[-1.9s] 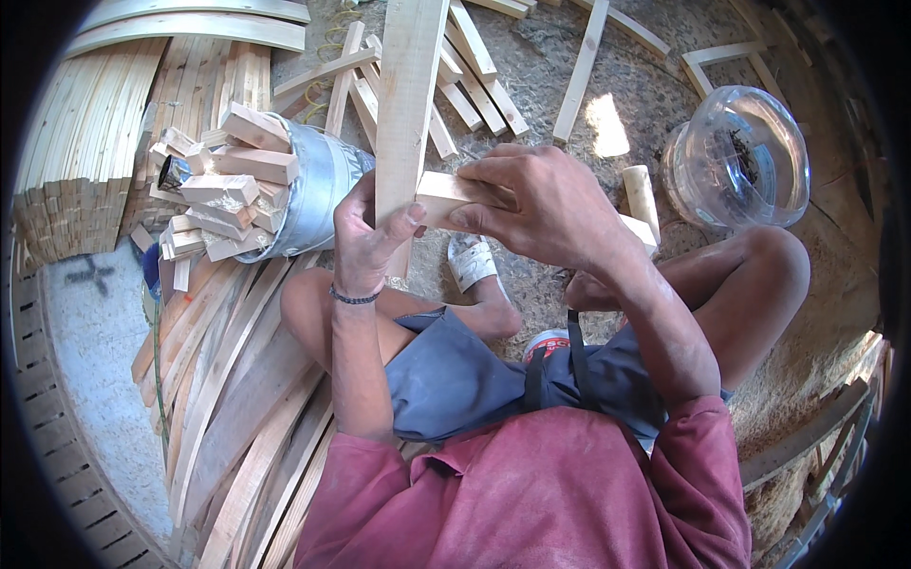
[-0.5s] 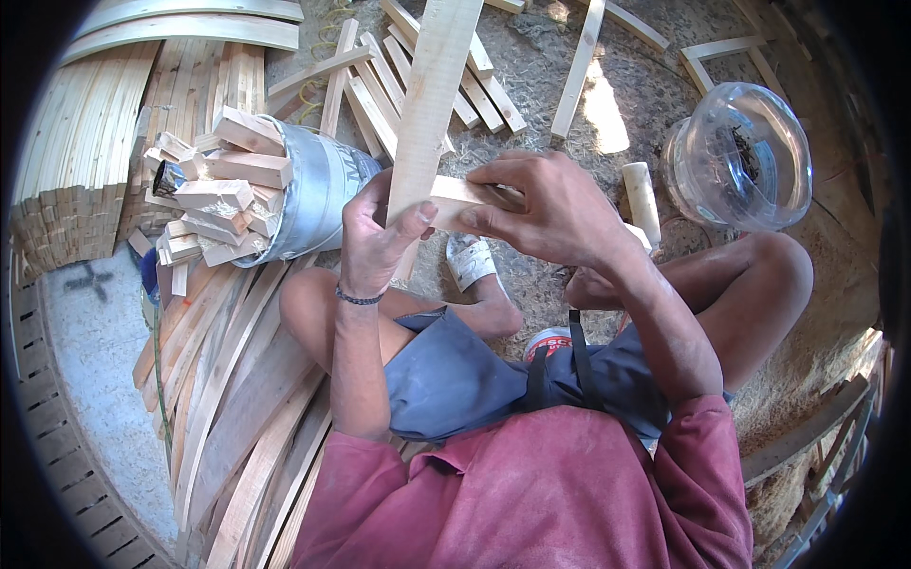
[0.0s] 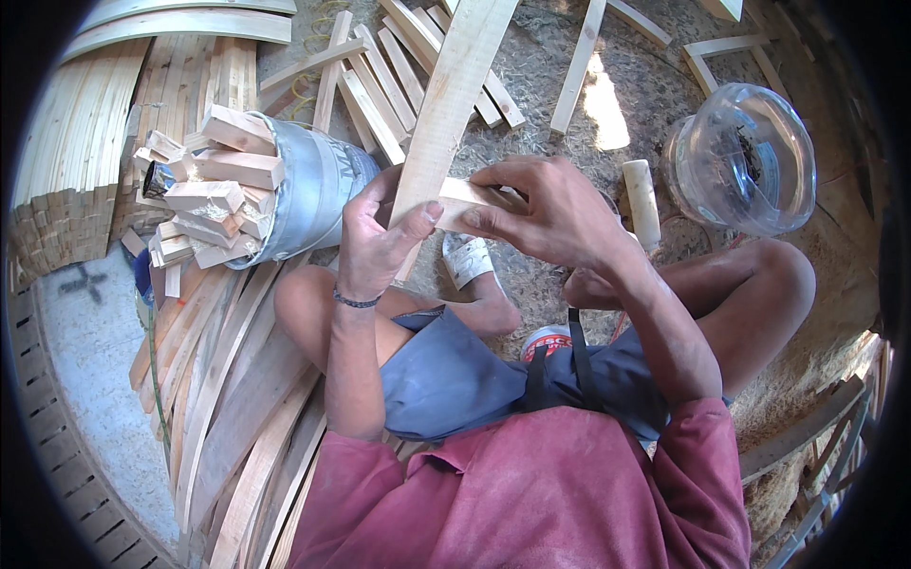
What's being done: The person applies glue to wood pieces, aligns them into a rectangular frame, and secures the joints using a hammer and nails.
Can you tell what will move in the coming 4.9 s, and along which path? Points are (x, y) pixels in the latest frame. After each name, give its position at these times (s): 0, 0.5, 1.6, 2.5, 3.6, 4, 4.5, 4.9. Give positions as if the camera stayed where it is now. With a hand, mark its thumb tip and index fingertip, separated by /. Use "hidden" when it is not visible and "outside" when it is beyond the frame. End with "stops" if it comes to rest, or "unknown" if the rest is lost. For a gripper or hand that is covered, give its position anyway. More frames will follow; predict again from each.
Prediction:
L-shaped wooden frame section: (460, 78) (448, 76) (444, 68) (435, 69) (452, 71) (454, 71) (462, 72) (468, 75)
right hand: (471, 215)/(522, 212) (469, 216)/(522, 213) (476, 224)/(487, 187) (471, 223)/(502, 200) (478, 224)/(490, 186) (474, 226)/(499, 199) (473, 224)/(506, 212) (469, 224)/(498, 206)

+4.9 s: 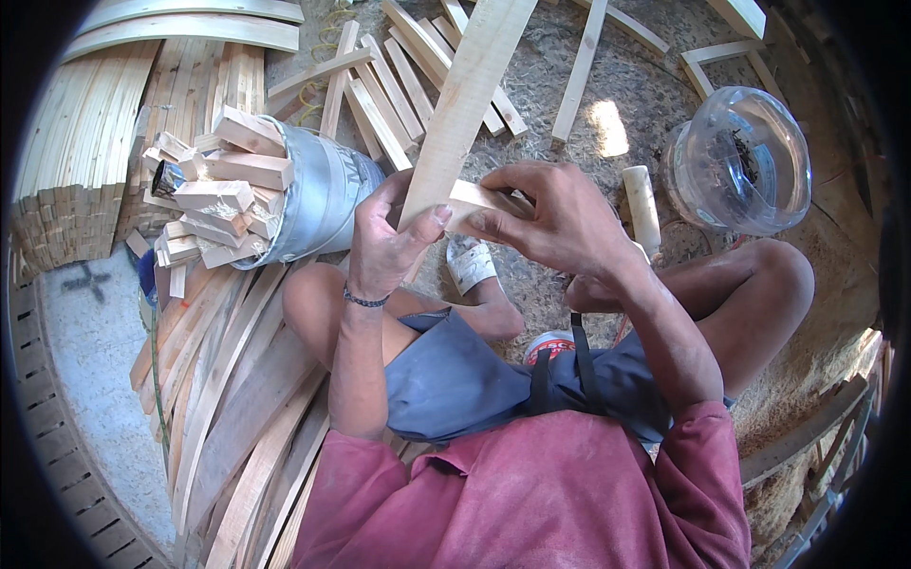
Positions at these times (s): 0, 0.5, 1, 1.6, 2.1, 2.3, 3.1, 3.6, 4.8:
L-shaped wooden frame section: (473, 81) (483, 82) (489, 84) (491, 82) (498, 81) (510, 82) (497, 82) (455, 78) (426, 63)
short wooden bar: (524, 216) (525, 218) (523, 221) (521, 221) (523, 219) (520, 222) (520, 217) (526, 223) (537, 235)
left hand: (447, 210)/(436, 177) (452, 208)/(440, 176) (451, 211)/(440, 176) (451, 212)/(439, 177) (454, 211)/(440, 177) (450, 214)/(439, 178) (453, 213)/(445, 180) (438, 215)/(438, 182) (419, 216)/(419, 183)
right hand: (474, 222)/(502, 206) (478, 220)/(505, 206) (475, 225)/(505, 209) (477, 224)/(503, 206) (478, 223)/(511, 214) (478, 226)/(511, 216) (485, 222)/(501, 197) (470, 223)/(506, 209) (454, 227)/(499, 214)

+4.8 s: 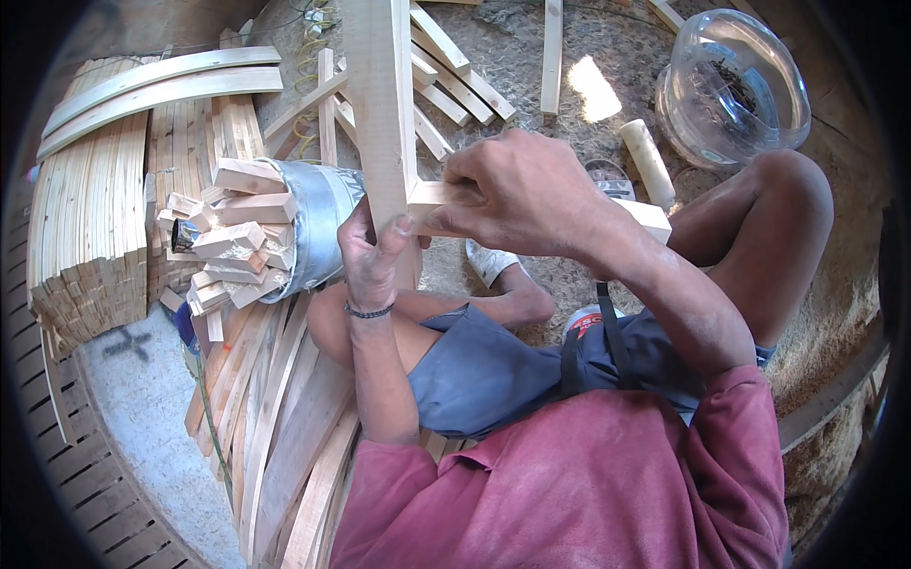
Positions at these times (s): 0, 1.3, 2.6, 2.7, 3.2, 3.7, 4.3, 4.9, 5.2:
L-shaped wooden frame section: (379, 74) (401, 81) (429, 81) (433, 80) (436, 79) (430, 78) (422, 79) (452, 72) (401, 82)
short wooden bar: (527, 212) (520, 213) (529, 214) (530, 218) (534, 222) (533, 226) (535, 225) (536, 249) (536, 244)
left hand: (407, 218)/(405, 188) (420, 217)/(413, 186) (438, 216)/(433, 188) (441, 217)/(435, 188) (445, 209)/(442, 183) (443, 210)/(439, 180) (440, 213)/(434, 183) (468, 224)/(452, 184) (453, 212)/(435, 178)
right hand: (441, 222)/(486, 199) (456, 215)/(480, 194) (456, 215)/(491, 196) (457, 217)/(490, 196) (461, 214)/(487, 188) (469, 197)/(480, 162) (477, 171)/(490, 148) (467, 193)/(485, 175) (448, 213)/(472, 180)

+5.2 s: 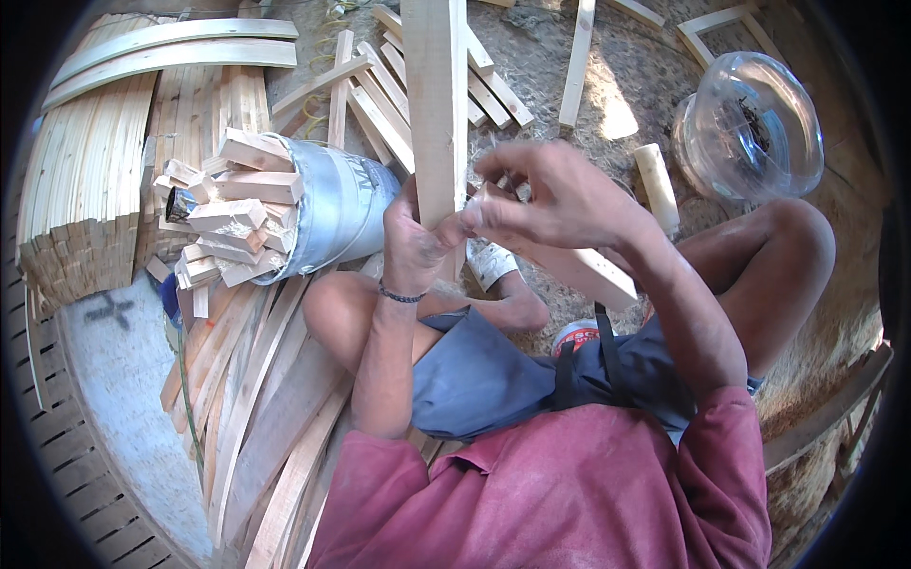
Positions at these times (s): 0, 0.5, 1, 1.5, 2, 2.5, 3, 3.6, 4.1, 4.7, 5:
L-shaped wooden frame section: (437, 74) (374, 70) (363, 71) (376, 72) (383, 75) (381, 76) (380, 76) (388, 79) outside outside (568, 25)
short wooden bar: (555, 257) (513, 195) (511, 200) (514, 203) (519, 207) (519, 207) (521, 209) (520, 205) (507, 202) (477, 197) (490, 185)
left hand: (474, 215)/(457, 177) (429, 195)/(414, 169) (416, 216)/(407, 174) (416, 217)/(408, 176) (416, 224)/(409, 180) (415, 222)/(401, 176) (415, 222)/(398, 178) (419, 226)/(407, 180) (401, 223)/(388, 183) (419, 220)/(399, 174) (447, 204)/(419, 153)
right hand: (472, 216)/(496, 185) (497, 215)/(527, 194) (499, 229)/(508, 182) (496, 225)/(520, 198) (495, 227)/(521, 204) (498, 229)/(522, 206) (498, 237)/(514, 198) (500, 229)/(512, 200) (475, 233)/(483, 187) (477, 223)/(478, 179) (495, 200)/(495, 168)

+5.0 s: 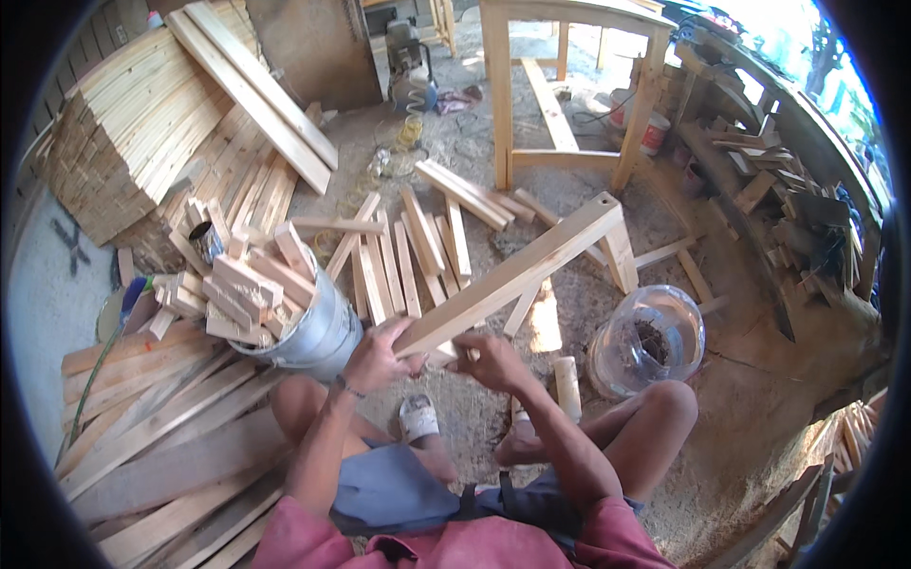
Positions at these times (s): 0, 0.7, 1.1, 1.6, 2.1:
L-shaped wooden frame section: (530, 266) (522, 328) (513, 339) stops
left hand: (420, 354)/(414, 316) (450, 363)/(450, 329) (448, 372)/(452, 337) stops
right hand: (448, 364)/(453, 344) (459, 362)/(458, 342) (457, 370)/(455, 352) (465, 374)/(467, 355) (484, 352)/(479, 362)

